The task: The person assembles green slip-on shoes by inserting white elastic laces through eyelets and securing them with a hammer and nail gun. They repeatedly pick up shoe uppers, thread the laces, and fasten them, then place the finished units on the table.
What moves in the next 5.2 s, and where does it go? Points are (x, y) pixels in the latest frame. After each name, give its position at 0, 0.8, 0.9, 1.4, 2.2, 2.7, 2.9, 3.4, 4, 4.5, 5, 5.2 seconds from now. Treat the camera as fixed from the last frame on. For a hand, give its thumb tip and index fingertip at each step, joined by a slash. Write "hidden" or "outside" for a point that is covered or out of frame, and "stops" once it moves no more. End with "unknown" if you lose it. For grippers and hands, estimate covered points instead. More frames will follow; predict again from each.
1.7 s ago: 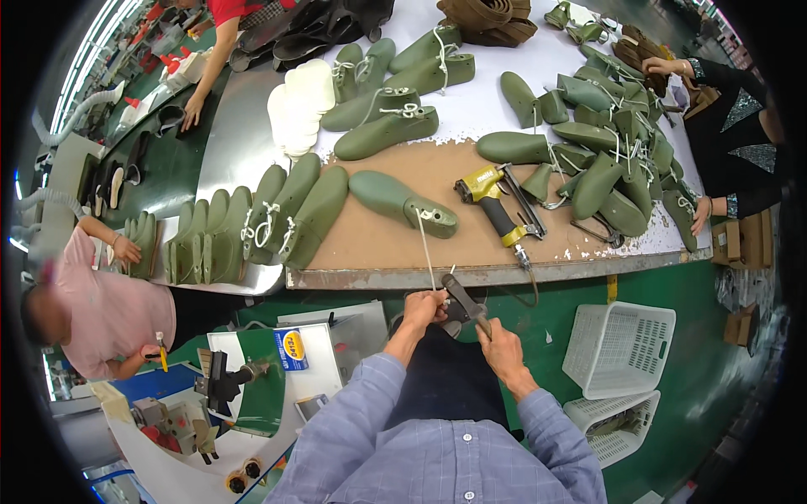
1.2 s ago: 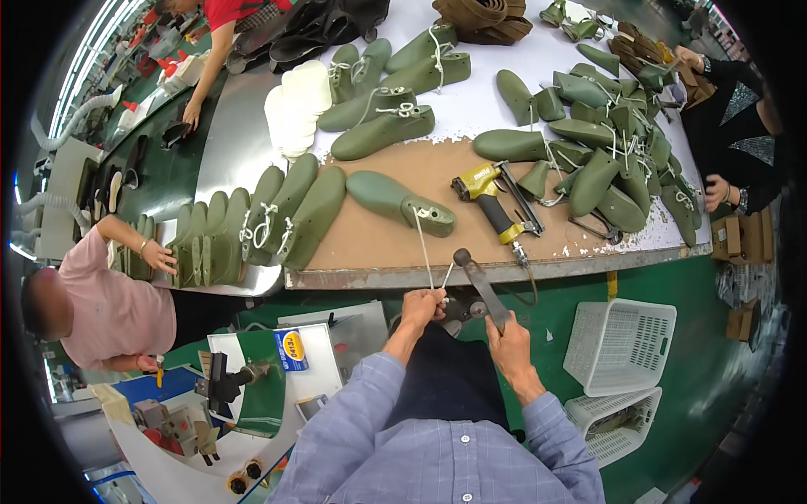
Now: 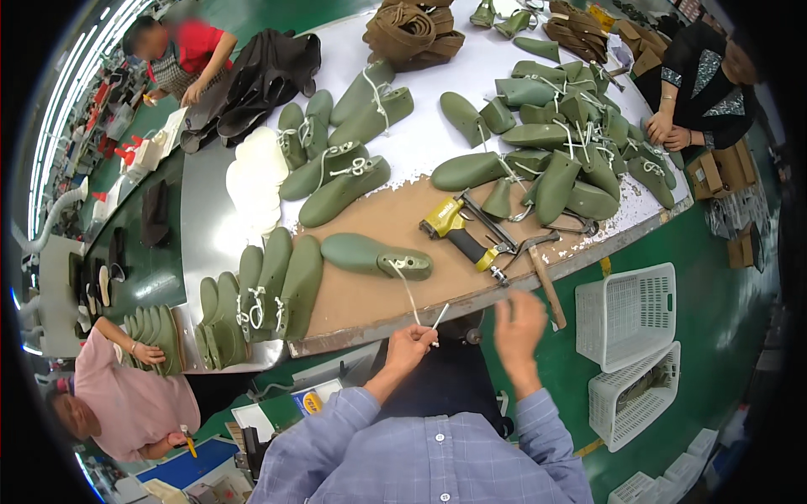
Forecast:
hammer with wooden handle: (542, 271) (476, 324) (475, 325) (459, 336) (522, 255) (522, 255) (522, 255) (522, 255) (522, 255) (543, 251) (459, 260) (540, 242)
left hand: (436, 331)/(434, 334) (435, 326)/(436, 332) (435, 326)/(436, 331) (434, 323)/(437, 328) (456, 341)/(452, 322) (406, 272)/(405, 249) (404, 275)/(404, 249) (402, 275)/(403, 249) (402, 275)/(401, 251) (404, 266)/(397, 242) stops
right hand: (501, 307)/(511, 297) (475, 348)/(481, 338) (475, 350)/(482, 339) (467, 352)/(476, 341) (466, 309)/(457, 315) (497, 232)/(495, 227) (420, 261)/(423, 257) (421, 255)/(427, 259) (404, 258)/(409, 243) (538, 271)/(553, 250) (445, 285)/(460, 261) (516, 270)/(531, 250)

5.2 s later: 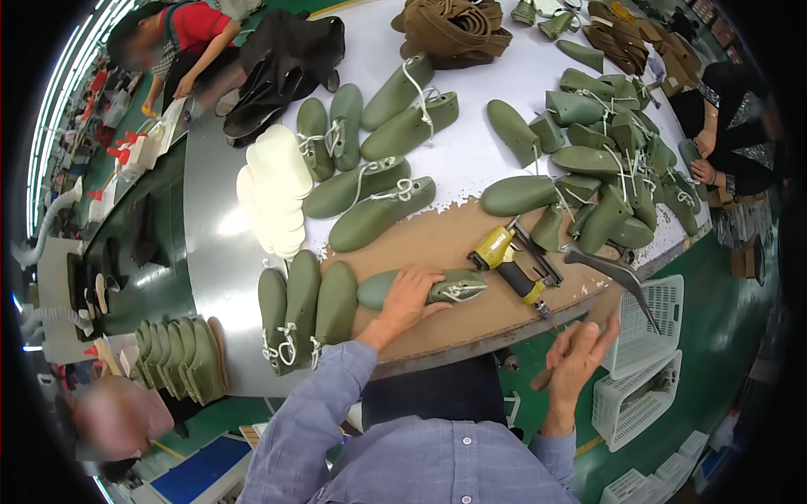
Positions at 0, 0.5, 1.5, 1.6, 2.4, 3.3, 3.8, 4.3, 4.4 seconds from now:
hammer with wooden handle: (603, 300) (569, 294) (538, 308) (500, 309) (584, 287) hidden hidden hidden hidden
blue-green shoe last with white cord: (419, 287) (418, 288) (415, 288) (416, 286) (378, 215) stops
green shoe last with white cord: (523, 194) (523, 194) (523, 194) (523, 194) (523, 194) (396, 313) (450, 282) (453, 296) (450, 297)
left hand: (446, 304)/(441, 278) (441, 305)/(441, 275) (438, 298)/(437, 268) (438, 299)/(435, 271) (511, 208)/(517, 174) (435, 329)/(412, 283) (487, 287)/(481, 261) (496, 303)/(490, 281) (495, 306)/(493, 290)
right hand: (577, 326)/(588, 301) (559, 324)/(573, 297) (524, 327)/(554, 301) (510, 327)/(533, 304) (576, 311)/(586, 297) (478, 262)/(486, 252) (464, 301)/(464, 289) (506, 285)/(491, 283) (498, 291)/(483, 288)

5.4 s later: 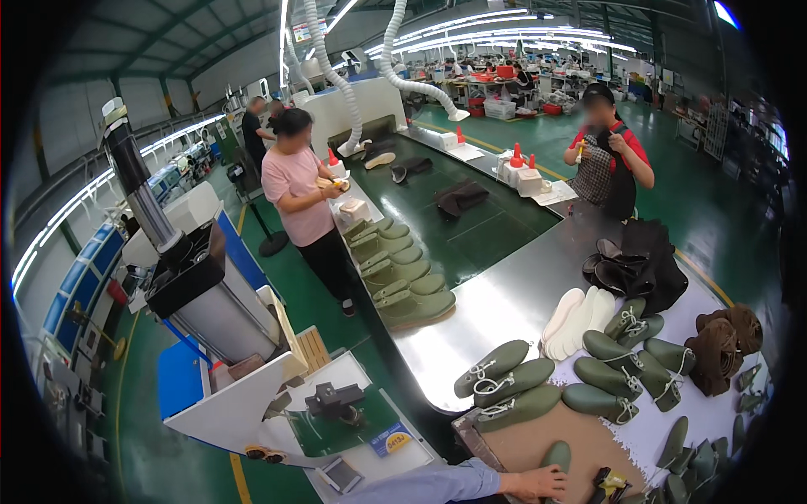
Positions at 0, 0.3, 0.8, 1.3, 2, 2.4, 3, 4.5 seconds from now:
green shoe last with white cord: (554, 471) (543, 475) (545, 479) (537, 478) stops
left hand: outside/(563, 495) (542, 502)/(561, 484) (543, 501)/(562, 483) (537, 498)/(556, 484) (538, 497)/(556, 483) (540, 498)/(556, 482) (542, 495)/(558, 480) (538, 492)/(555, 476)
right hand: outside outside outside outside (581, 495)/(582, 492) outside (568, 501)/(569, 501) outside

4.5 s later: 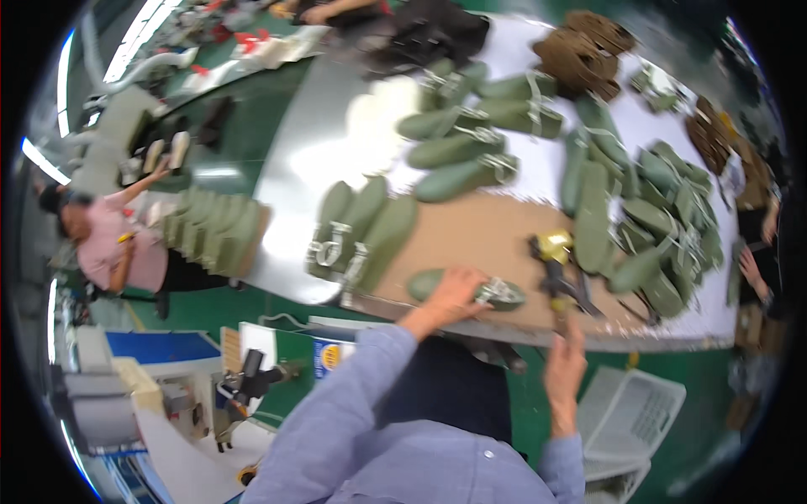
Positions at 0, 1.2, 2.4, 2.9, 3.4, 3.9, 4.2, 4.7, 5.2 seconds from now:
hammer with wooden handle: (559, 309) (611, 329) stops
green shoe last with white cord: (465, 291) (402, 219) (377, 192) stops
olive shoe last with white cord: (591, 218) (591, 218) (407, 224) (403, 232) stops
green shoe last with cord and metal pin: hidden hidden (597, 256) (520, 265) (456, 301) (489, 311) (473, 303) (461, 352) (480, 375)
left hand: (485, 305)/(484, 280) (413, 250)/(409, 210) (419, 250)/(415, 203) (525, 271)/(512, 220) (467, 339)/(478, 277) (474, 325)/(519, 286) (460, 324)/(476, 302) (458, 365)/(462, 369) (475, 363)/(474, 366)
right hand: (558, 341)/(571, 320) (483, 228)/(494, 204) (586, 258)/(608, 256) (522, 280)/(533, 250) (473, 307)/(476, 299) (520, 313)/(515, 307) (484, 311)/(479, 309) (511, 340)/(500, 335) (488, 344)/(482, 350)

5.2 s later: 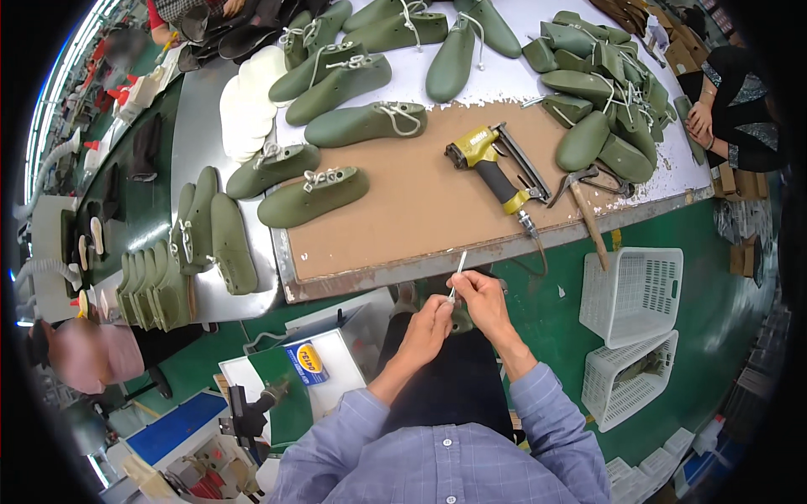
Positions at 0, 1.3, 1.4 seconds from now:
hammer with wooden handle: (585, 212) (478, 276) (477, 275)
left hand: (447, 304)/(449, 307) (442, 280)/(440, 286) (443, 280)/(440, 286)
right hand: (453, 278)/(450, 287) (491, 314)/(493, 287) (492, 312)/(493, 285)

